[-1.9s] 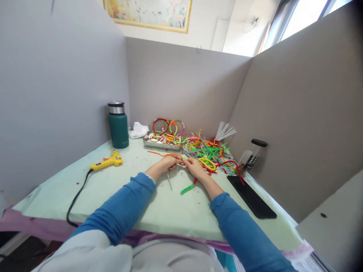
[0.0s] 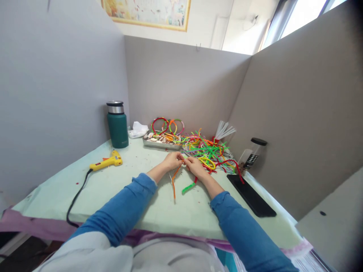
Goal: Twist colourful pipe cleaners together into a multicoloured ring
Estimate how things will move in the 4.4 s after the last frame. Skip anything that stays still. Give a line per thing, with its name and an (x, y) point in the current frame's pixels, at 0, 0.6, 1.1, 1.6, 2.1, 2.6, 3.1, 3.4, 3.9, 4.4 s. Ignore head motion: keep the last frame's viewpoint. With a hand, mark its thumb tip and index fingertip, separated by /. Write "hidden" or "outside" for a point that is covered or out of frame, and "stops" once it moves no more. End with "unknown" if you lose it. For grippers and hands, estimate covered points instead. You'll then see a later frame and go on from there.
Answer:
orange pipe cleaner: (174, 179) (167, 178) (169, 171) (172, 171) (176, 159) (179, 151) (177, 147) (170, 147) (170, 151) (169, 151)

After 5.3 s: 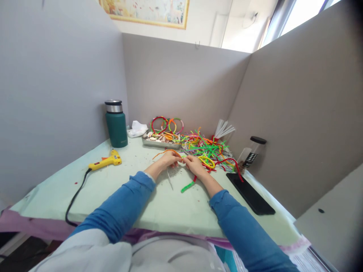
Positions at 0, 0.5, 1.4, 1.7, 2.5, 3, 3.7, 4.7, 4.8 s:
orange pipe cleaner: (167, 150) (168, 150) (172, 149) (168, 153) (173, 172) (169, 171) (179, 158) (169, 152) (168, 151)

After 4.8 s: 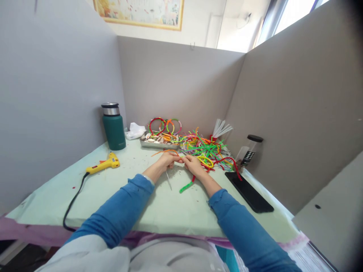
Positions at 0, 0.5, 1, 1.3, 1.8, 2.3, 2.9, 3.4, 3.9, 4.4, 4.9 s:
orange pipe cleaner: (166, 152) (167, 151) (167, 152) (167, 151) (166, 151) (168, 152) (169, 152) (168, 154) (168, 168) (173, 173) (172, 172)

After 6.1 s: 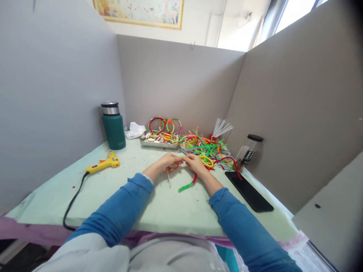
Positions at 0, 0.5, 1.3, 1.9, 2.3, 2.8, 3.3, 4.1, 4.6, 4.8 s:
orange pipe cleaner: (172, 168) (175, 163) (173, 151) (173, 150) (169, 153) (169, 152) (169, 152) (170, 155) (172, 171) (172, 170)

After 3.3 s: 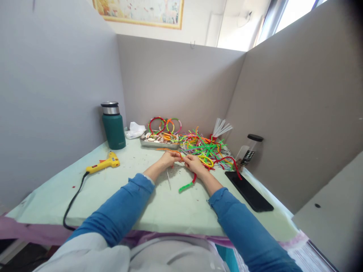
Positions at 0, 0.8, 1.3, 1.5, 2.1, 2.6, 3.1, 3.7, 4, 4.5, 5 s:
orange pipe cleaner: (170, 152) (170, 155) (173, 171) (172, 170) (178, 160) (179, 157) (176, 154) (173, 154) stops

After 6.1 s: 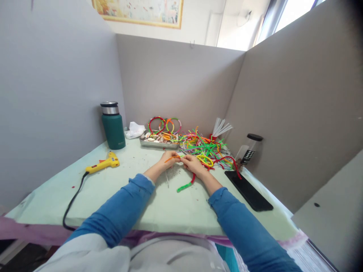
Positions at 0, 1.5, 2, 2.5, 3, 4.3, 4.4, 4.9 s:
orange pipe cleaner: (171, 158) (177, 171) (175, 172) (173, 171) (179, 160) stops
left hand: (182, 160)/(180, 159) (183, 158)/(180, 159) (184, 160)/(182, 160) (181, 160)/(182, 160) (179, 160)/(180, 161) (181, 161)/(177, 165) (181, 161)/(177, 166) (182, 161)/(179, 164)

